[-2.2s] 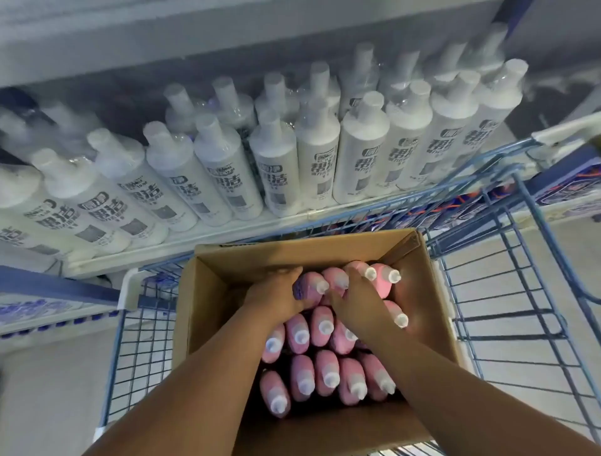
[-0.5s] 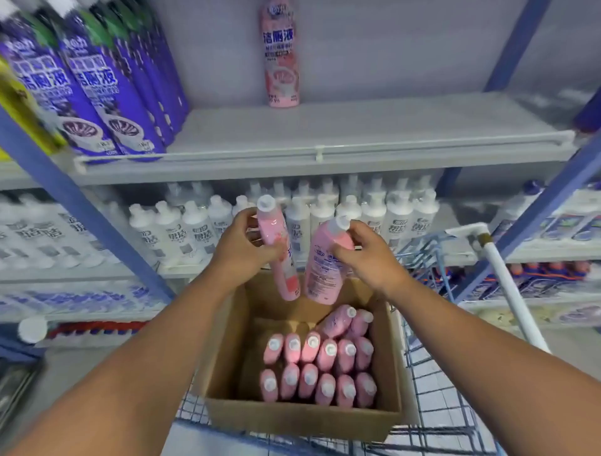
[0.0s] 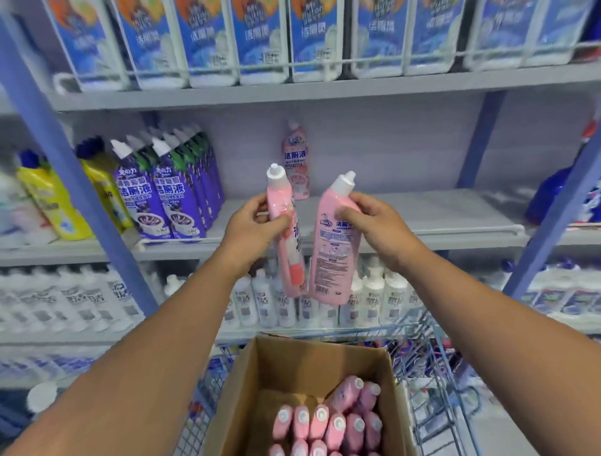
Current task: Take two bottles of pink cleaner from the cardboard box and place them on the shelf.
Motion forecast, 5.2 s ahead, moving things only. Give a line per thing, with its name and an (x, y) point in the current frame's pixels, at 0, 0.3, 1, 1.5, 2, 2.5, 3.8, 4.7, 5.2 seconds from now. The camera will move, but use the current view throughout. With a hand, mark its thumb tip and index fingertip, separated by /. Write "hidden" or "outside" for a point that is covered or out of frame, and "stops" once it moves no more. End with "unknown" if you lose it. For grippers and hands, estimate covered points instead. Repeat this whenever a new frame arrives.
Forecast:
pink cleaner bottle: (286, 235) (279, 199) (282, 182) (284, 183) (288, 181) (293, 179) (294, 163) stops
pink cleaner bottle: (335, 243) (324, 197) (320, 177) (325, 179) (325, 179) (331, 177) (321, 157) stops
left hand: (288, 220)/(279, 200) (281, 183)/(275, 169) (285, 171)/(282, 157) (289, 191)/(276, 181) (282, 188)/(283, 187) (296, 202)/(288, 191) (296, 185)/(287, 179) (300, 201)/(287, 189) (307, 243)/(295, 225)
right hand: (339, 214)/(336, 203) (330, 170)/(328, 165) (328, 155)/(329, 150) (329, 205)/(328, 180) (317, 208)/(331, 183) (323, 211)/(337, 195) (316, 188)/(326, 178) (313, 201)/(326, 190) (324, 250)/(334, 226)

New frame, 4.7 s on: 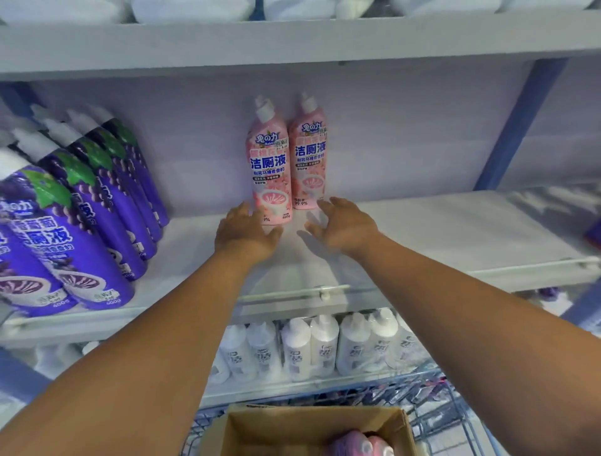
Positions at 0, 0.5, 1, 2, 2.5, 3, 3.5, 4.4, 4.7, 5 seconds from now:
pink cleaner bottle: (352, 445) (352, 445) (352, 445) (357, 447) (351, 445) (331, 443) (315, 440) (302, 387) (289, 284) (275, 213)
pink cleaner bottle: (379, 447) (379, 447) (379, 447) (375, 455) outside outside outside (396, 428) (393, 316) (350, 234)
left hand: (281, 225)/(259, 203) (301, 318)/(278, 280) outside/(297, 417) outside/(357, 440) outside/(352, 441) outside/(325, 444) outside/(311, 440) (311, 385)/(289, 365) (285, 266)/(275, 247) (265, 181)/(264, 168)
right hand: (300, 225)/(316, 203) (330, 329)/(341, 278) outside/(365, 413) outside/(391, 436) outside/(377, 449) outside outside/(361, 450) (396, 399)/(404, 366) (400, 251)/(400, 244) (355, 166)/(358, 170)

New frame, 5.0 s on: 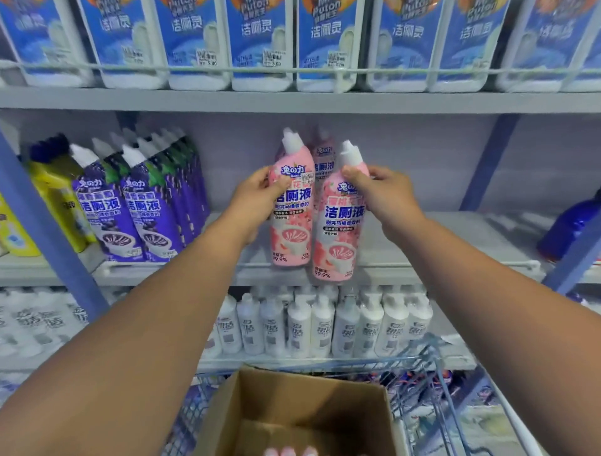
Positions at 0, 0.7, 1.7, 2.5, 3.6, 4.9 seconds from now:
pink cleaner bottle: (292, 202) (288, 199) (289, 185) (290, 184) (292, 172) (292, 172)
pink cleaner bottle: (339, 216) (326, 202) (326, 184) (325, 179) (319, 165) (319, 165)
left hand: (288, 179)/(288, 171) (285, 184)/(283, 175) (296, 212)/(282, 200) (292, 216)/(278, 209) (296, 353)/(280, 318) outside
right hand: (342, 172)/(346, 176) (320, 170)/(327, 175) (317, 207)/(329, 193) (323, 214)/(331, 209) (320, 356)/(327, 320) outside/(291, 451)

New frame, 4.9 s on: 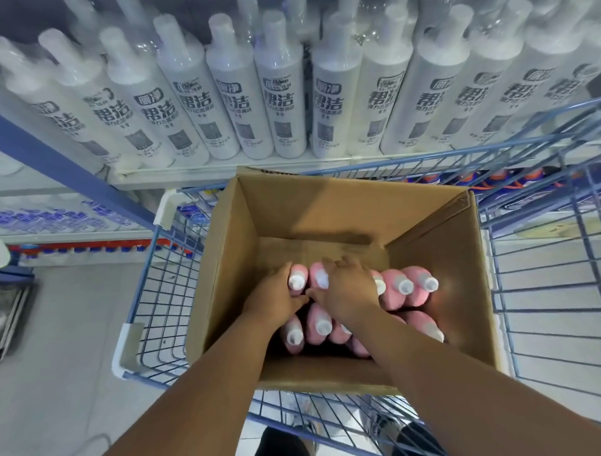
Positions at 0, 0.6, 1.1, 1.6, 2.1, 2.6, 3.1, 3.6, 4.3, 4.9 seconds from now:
pink cleaner bottle: (297, 279) (278, 258) (266, 113) hidden hidden hidden hidden hidden outside outside
pink cleaner bottle: (318, 276) (323, 261) (439, 125) hidden hidden hidden hidden hidden hidden outside
left hand: (308, 294)/(303, 277) (290, 268)/(280, 253) (296, 92)/(253, 38) unknown
right hand: (310, 287)/(323, 268) (325, 257)/(324, 234) (394, 58)/(397, 33) unknown

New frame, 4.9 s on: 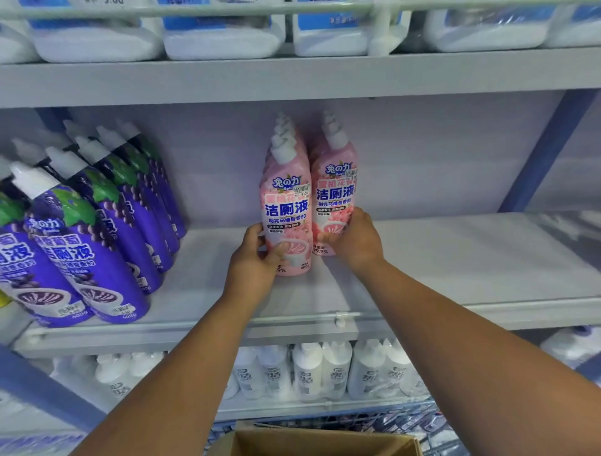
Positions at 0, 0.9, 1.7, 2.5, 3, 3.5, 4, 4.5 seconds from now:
pink cleaner bottle: outside outside outside outside outside outside outside (310, 406)
left hand: (284, 244)/(273, 229) (296, 291)/(277, 258) outside/(309, 445) outside outside outside outside (315, 379)/(293, 346)
right hand: (319, 235)/(342, 217) (344, 293)/(363, 262) outside/(372, 452) outside outside outside outside (401, 358)/(455, 370)

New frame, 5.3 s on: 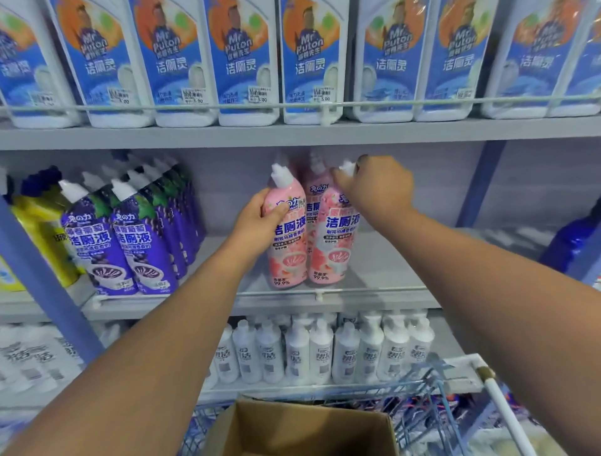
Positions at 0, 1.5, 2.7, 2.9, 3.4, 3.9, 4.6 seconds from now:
pink cleaner bottle: (335, 228) (319, 214) (323, 224) (323, 224) (323, 224) hidden hidden
left hand: (285, 206)/(285, 195) (287, 267)/(274, 257) (312, 416)/(294, 379) (304, 447)/(288, 408) outside/(319, 444) outside outside
right hand: (337, 164)/(360, 180) (309, 249)/(327, 239) (344, 431)/(351, 385) outside/(348, 415) outside outside outside

